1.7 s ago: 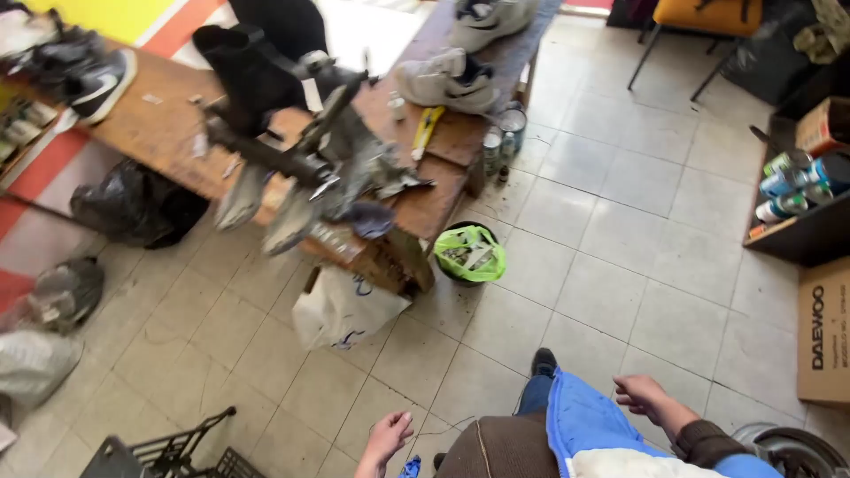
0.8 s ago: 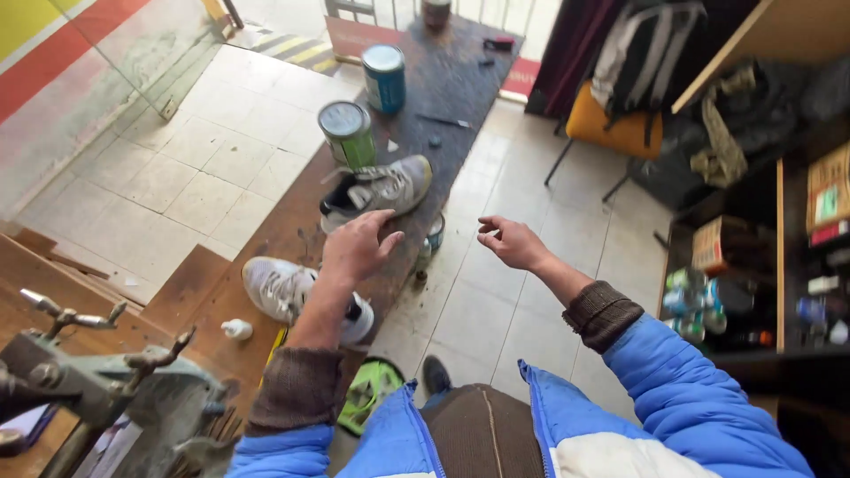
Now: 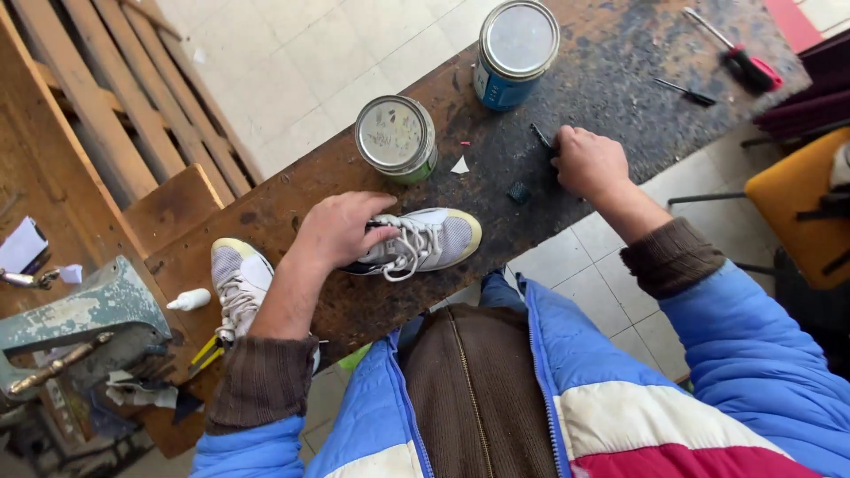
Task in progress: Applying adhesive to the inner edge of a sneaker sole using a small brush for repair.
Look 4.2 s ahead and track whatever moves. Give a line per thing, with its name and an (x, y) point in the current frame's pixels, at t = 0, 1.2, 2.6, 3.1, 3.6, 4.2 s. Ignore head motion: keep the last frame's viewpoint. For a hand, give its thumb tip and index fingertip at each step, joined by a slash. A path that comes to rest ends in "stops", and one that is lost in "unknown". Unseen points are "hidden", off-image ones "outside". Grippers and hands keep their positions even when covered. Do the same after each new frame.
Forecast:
white sneaker with black swoosh: (405, 243) (391, 255) (390, 279) (388, 270) stops
small dark-handled brush: (547, 142) (386, 120) (521, 207) (535, 204) (518, 209) (566, 158)
round metal can lid: (393, 133) (386, 140) (554, 177) stops
left hand: (397, 232)/(393, 199) (414, 256)/(402, 225) (422, 283)/(425, 263) (414, 274)/(420, 253) (415, 266)/(420, 249) (413, 266)/(418, 250)
right hand: (557, 165)/(565, 148) (405, 195)/(358, 107) (504, 269)/(506, 206) (546, 214)/(542, 200) (526, 212)/(528, 208) (582, 142)/(572, 160)

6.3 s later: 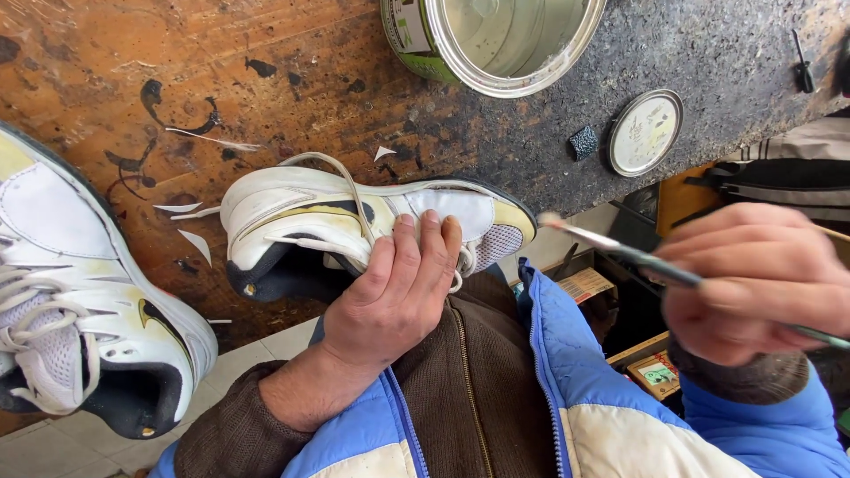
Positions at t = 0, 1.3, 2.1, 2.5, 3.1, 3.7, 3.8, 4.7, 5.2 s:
small dark-handled brush: (693, 280) (515, 253) (513, 257) (508, 255) (498, 251) (479, 258) (498, 254) (527, 253) (714, 198)
right hand: (737, 319)/(706, 296) (502, 292)/(500, 254) (502, 292)/(500, 257) (500, 295)/(495, 257) (494, 294)/(486, 256) (482, 305)/(470, 265) (491, 303)/(484, 258) (518, 281)/(509, 252) (804, 244)/(757, 221)

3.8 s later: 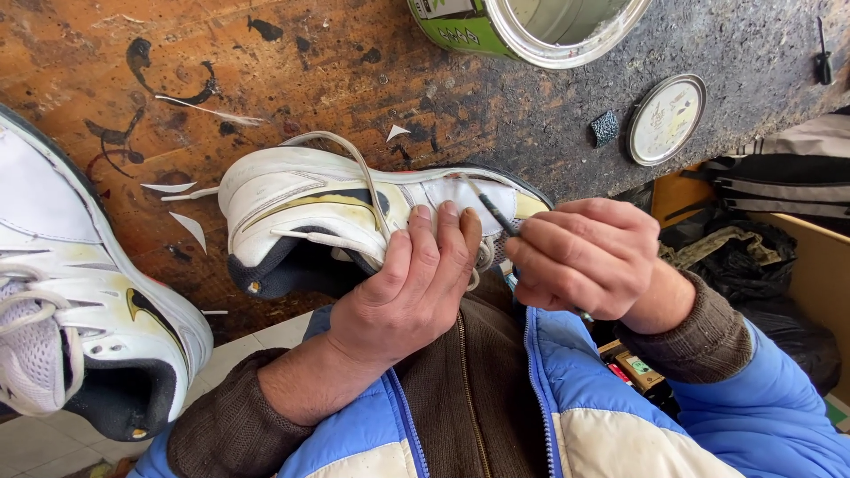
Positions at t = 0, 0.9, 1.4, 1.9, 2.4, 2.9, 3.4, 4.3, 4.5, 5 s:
small dark-handled brush: (523, 246) (556, 245) (760, 190) (816, 40) outside outside (843, 227) (574, 249) (562, 254) (562, 265)
right hand: (516, 299)/(507, 250) (547, 276)/(535, 244) outside/(803, 216) outside/(828, 28) outside outside (831, 273)/(777, 295) (580, 255)/(560, 244) (565, 260)/(544, 246) (553, 277)/(547, 256)

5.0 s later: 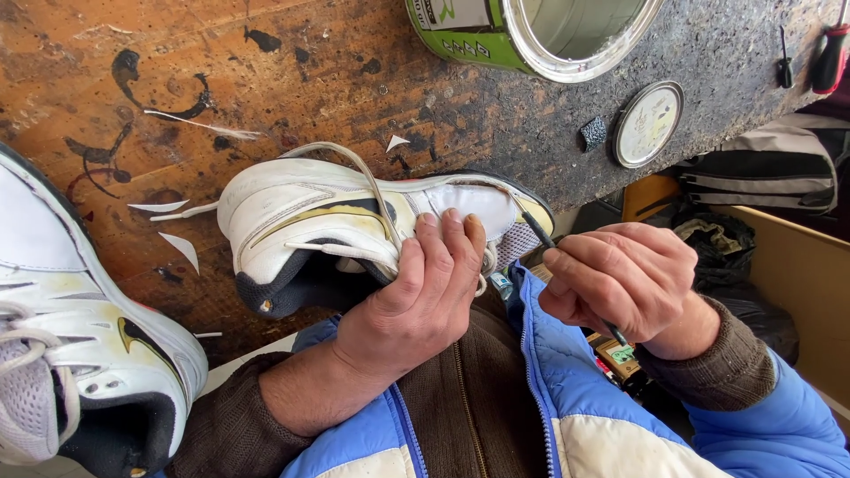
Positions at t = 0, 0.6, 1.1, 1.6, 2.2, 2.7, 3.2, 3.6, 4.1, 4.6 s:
small dark-handled brush: (564, 266) (535, 259) (548, 255) (586, 255) (591, 247) (610, 254) (605, 249) (593, 253) (569, 250) (532, 250)
right hand: (557, 277)/(549, 257) (524, 298)/(524, 259) (547, 273)/(534, 248) (599, 252)/(573, 245) (597, 241)/(573, 239) (620, 251)/(598, 250) (616, 241)/(587, 242) (589, 254)/(567, 244) (560, 266)/(541, 240) (537, 270)/(518, 245)

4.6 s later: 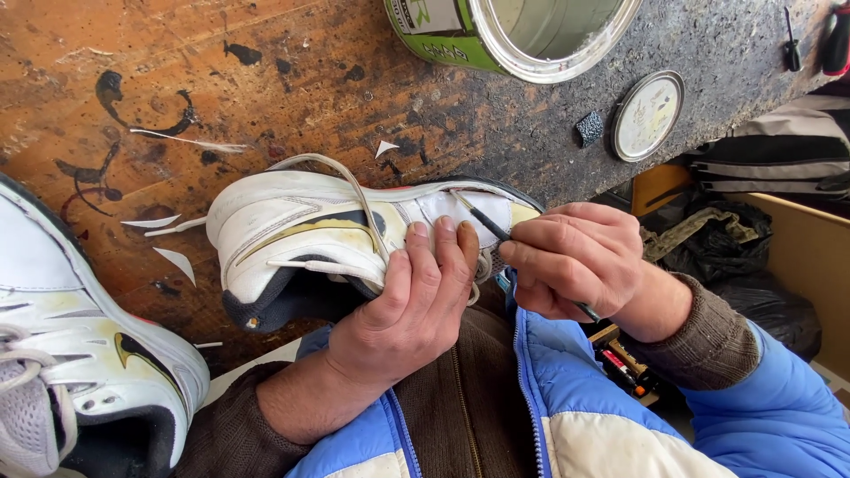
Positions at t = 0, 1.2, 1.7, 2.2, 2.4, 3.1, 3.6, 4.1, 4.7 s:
small dark-handled brush: (523, 254) (530, 255) (540, 242) (534, 249) (550, 244) (577, 233) (614, 239) (521, 254) (530, 242)
left hand: (454, 262)/(464, 223) (456, 262)/(465, 221) (455, 260)/(466, 221) (458, 270)/(465, 222) (457, 269)/(466, 224) (460, 269)/(470, 227) (461, 265)/(472, 228) (464, 281)/(467, 230) (465, 284)/(469, 233)
right hand: (529, 274)/(509, 248) (537, 279)/(526, 251) (549, 265)/(534, 242) (545, 253)/(526, 246) (560, 246)/(538, 241) (577, 230)/(550, 234) (608, 228)/(583, 238) (522, 269)/(496, 251) (557, 252)/(522, 246)

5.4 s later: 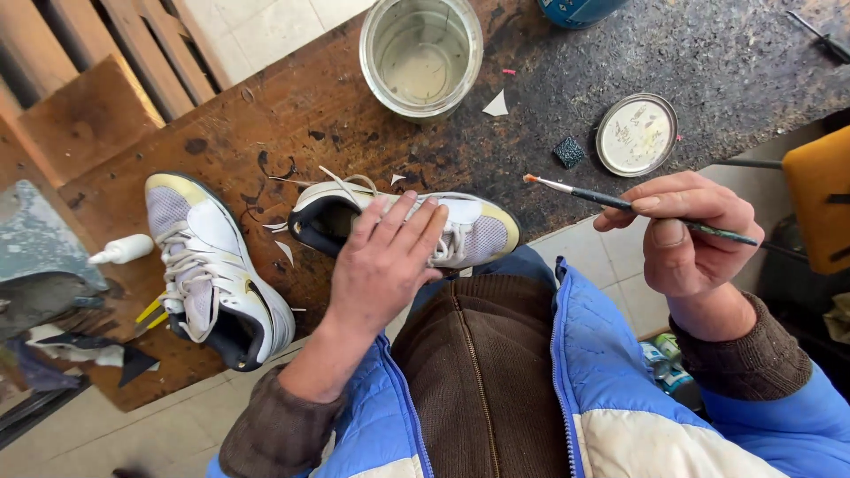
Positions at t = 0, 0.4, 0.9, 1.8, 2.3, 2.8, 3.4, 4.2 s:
white sneaker with black swoosh: (402, 228) (407, 232) (280, 198) (266, 131) stops
small dark-handled brush: (641, 208) (701, 154) (780, 109) (726, 145) (717, 177) (710, 177) (616, 199) (258, 320)
left hand: (435, 267)/(445, 209) (364, 220)/(379, 191) (230, 232)/(217, 228) (588, 203)/(578, 178) (608, 215)/(600, 210) (437, 232)/(432, 204) (323, 320)/(324, 303) (208, 378)/(178, 361)
right hand: (667, 217)/(637, 208) (722, 160)/(696, 156) (817, 106)/(780, 100) (770, 137)/(723, 133) (744, 181)/(702, 169) (743, 192)/(709, 178) (639, 207)/(615, 190) (276, 360)/(237, 337)

